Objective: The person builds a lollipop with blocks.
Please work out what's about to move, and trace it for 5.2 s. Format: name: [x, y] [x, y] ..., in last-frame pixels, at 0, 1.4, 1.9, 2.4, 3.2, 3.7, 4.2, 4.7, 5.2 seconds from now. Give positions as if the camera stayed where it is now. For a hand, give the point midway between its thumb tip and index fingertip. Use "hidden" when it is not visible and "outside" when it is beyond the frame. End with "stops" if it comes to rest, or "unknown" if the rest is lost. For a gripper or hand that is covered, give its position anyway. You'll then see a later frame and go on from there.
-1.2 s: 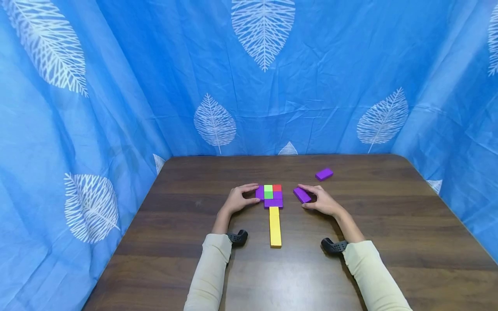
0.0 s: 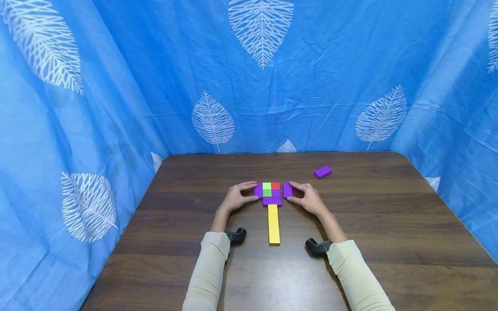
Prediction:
purple rectangular block: [323, 171] [323, 171] [323, 171] [323, 171] [322, 171] [320, 173] [301, 183] stops
right hand: [291, 191] [288, 191] [288, 191] [288, 190] [322, 171] [321, 174] [302, 183] [304, 183] [303, 179]

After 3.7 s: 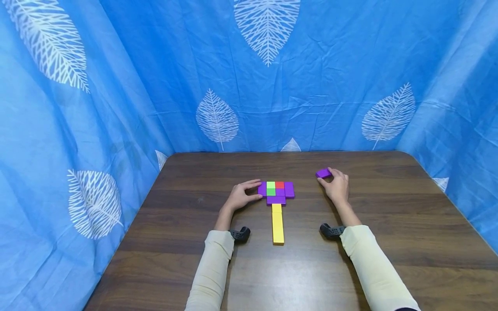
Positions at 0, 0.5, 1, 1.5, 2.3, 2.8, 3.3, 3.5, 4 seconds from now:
purple rectangular block: [324, 173] [306, 182] [306, 183] [304, 180] [281, 175] [277, 178] stops
right hand: [326, 174] [306, 183] [308, 182] [308, 178] [284, 173] [283, 175] stops

